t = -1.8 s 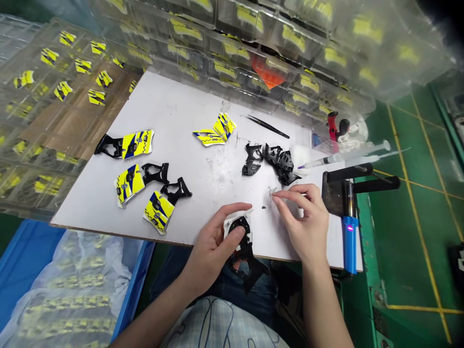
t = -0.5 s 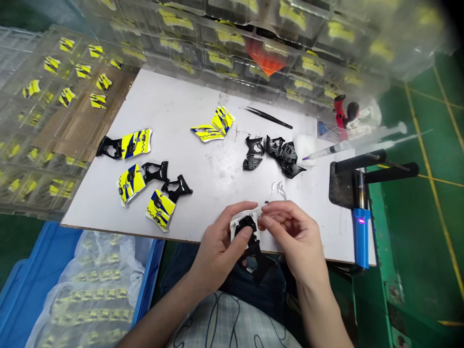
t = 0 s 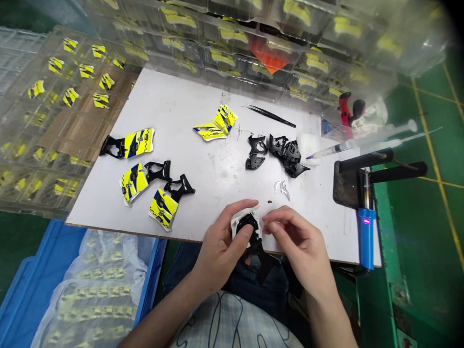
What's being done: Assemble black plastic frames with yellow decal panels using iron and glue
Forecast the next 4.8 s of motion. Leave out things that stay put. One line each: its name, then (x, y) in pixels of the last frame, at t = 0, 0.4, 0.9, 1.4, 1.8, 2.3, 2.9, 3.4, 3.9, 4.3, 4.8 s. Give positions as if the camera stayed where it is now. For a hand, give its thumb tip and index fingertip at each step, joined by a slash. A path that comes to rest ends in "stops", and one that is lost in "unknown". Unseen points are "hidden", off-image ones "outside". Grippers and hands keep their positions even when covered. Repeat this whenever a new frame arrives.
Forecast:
small silver trim piece: (264, 222) (274, 222) (268, 217) (266, 216) (266, 220) (263, 220) (264, 222) (267, 222) (266, 225) (265, 226) (264, 222)
left hand: (253, 223)/(257, 206) (253, 223)/(257, 207) (256, 227)/(262, 209) (258, 229)/(266, 212) (256, 228)/(265, 212) (254, 226)/(264, 212) (255, 230)/(266, 213) (257, 227)/(268, 210) (257, 229)/(269, 214) (257, 230)/(268, 215) (256, 226)/(264, 210)
right hand: (268, 222)/(263, 223) (274, 214)/(276, 213) (270, 215)/(274, 213) (267, 217)/(276, 217) (267, 219)/(274, 222) (262, 217)/(265, 222) (262, 219)/(267, 223) (266, 220)/(266, 220) (266, 224)/(268, 225) (264, 224)/(269, 226) (263, 219)/(266, 221)

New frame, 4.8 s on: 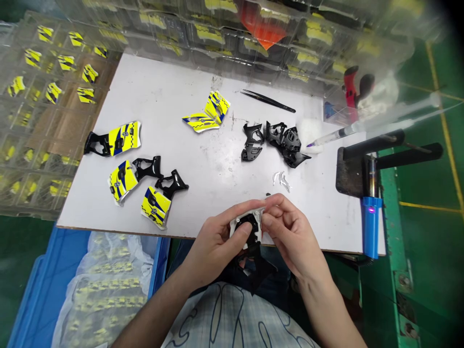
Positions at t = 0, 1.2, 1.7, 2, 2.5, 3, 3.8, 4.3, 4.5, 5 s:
black frame with yellow decal panel attached: (250, 245) (249, 247) (248, 246) (248, 246) (246, 232) (283, 279) (286, 264) (146, 183) (165, 151) (169, 147)
left hand: (253, 221)/(262, 204) (253, 224)/(264, 207) (252, 225)/(266, 208) (251, 226)/(264, 208) (248, 220)/(253, 193) (275, 307)/(286, 307) (298, 286)/(283, 274) (142, 188)/(139, 198) (152, 153)/(163, 157) (177, 158)/(173, 146)
right hand: (260, 214)/(264, 216) (261, 220)/(264, 218) (261, 220)/(263, 221) (260, 219)/(262, 218) (285, 239)/(264, 224) (304, 264)/(308, 281) (284, 272)/(295, 284) (267, 245)/(259, 250) (273, 233)/(266, 237) (268, 233)/(260, 235)

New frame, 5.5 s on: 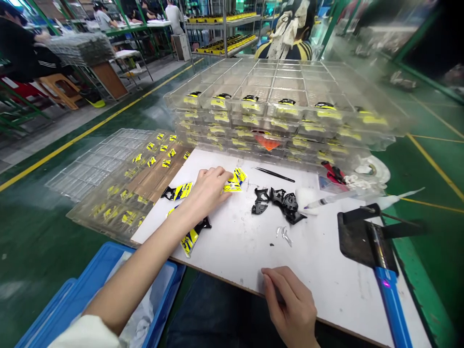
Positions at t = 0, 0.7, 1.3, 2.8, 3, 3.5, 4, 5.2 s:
yellow and blue decal panel: (232, 187) (235, 248) (234, 235) (273, 270) (276, 273) (275, 275) (280, 284) (285, 305)
black plastic frame: (260, 201) (256, 203) (250, 215) (276, 287) (280, 289) (280, 290) (281, 296) (289, 317)
left hand: (230, 193)/(233, 182) (241, 247)/(242, 246) (229, 238)/(239, 235) (268, 275)/(281, 264) (273, 281)/(283, 264) (270, 282)/(283, 268) (268, 282)/(279, 279) (271, 303)/(281, 309)
right hand: (268, 276)/(260, 276) (257, 218)/(253, 211) (251, 218)/(245, 220) (282, 280)/(285, 273) (284, 277)/(286, 275) (285, 280)/(289, 282) (287, 292)/(289, 288) (291, 311)/(295, 311)

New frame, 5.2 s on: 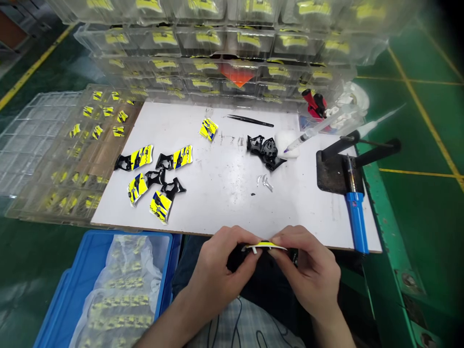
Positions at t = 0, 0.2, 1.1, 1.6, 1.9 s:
yellow and blue decal panel: (264, 246) (260, 245) (244, 233) (237, 217) (239, 218)
black plastic frame: (268, 254) (265, 254) (250, 259) (246, 240) (246, 242)
blue-handled soldering iron: (355, 207) (355, 207) (355, 206) (342, 226) (332, 241)
left hand: (251, 247)/(260, 250) (253, 253)/(264, 245) (250, 237)/(253, 222) (241, 221)/(246, 209) (241, 224)/(249, 211)
right hand: (270, 249)/(273, 248) (267, 245)/(269, 245) (354, 202)/(374, 200) unknown

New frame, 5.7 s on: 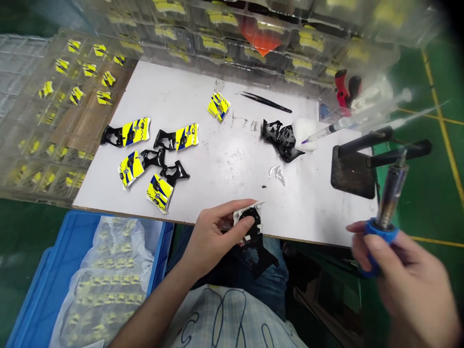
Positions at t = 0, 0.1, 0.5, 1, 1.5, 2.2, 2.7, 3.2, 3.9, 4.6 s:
yellow and blue decal panel: (247, 215) (245, 215) (247, 214) (252, 224) (258, 233) (256, 247) (255, 239) (275, 250) (264, 234) (266, 238)
black plastic frame: (256, 242) (254, 242) (260, 237) (266, 235) (274, 233) (265, 222) (262, 215) (277, 223) (264, 210) (269, 211)
blue-handled soldering iron: hidden (339, 240) (308, 238) (309, 227) (307, 217) (342, 223) (324, 222) (308, 221) (359, 250) (357, 261)
left hand: (253, 219)/(258, 205) (254, 220)/(256, 206) (253, 224)/(252, 203) (263, 230)/(254, 194) (279, 246)/(261, 217) (258, 231)/(266, 230) (253, 218)/(261, 218) (279, 225)/(280, 230) (264, 225)/(264, 215) (264, 228)/(267, 218)

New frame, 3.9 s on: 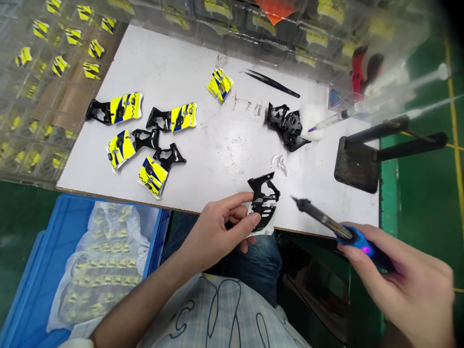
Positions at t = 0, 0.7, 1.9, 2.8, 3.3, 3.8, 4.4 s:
yellow and blue decal panel: (262, 224) (264, 228) (268, 234) (276, 249) (276, 251) (263, 245) (261, 244)
black plastic frame: (264, 200) (269, 201) (267, 206) (274, 217) (276, 220) (269, 219) (262, 211)
blue-handled soldering iron: (360, 244) (356, 254) (392, 232) (313, 224) (313, 225) (307, 225) (304, 228)
left hand: (263, 215)/(263, 205) (263, 218)/(266, 208) (264, 218)/(265, 211) (273, 233)/(267, 231) (277, 241)/(272, 243) (279, 238)/(274, 243) (279, 228)/(272, 220)
right hand: (336, 243)/(333, 234) (341, 261)/(340, 236) (371, 225)/(358, 222) (291, 221)/(281, 228) (285, 222)/(280, 229) (281, 222)/(279, 231) (277, 224)/(272, 234)

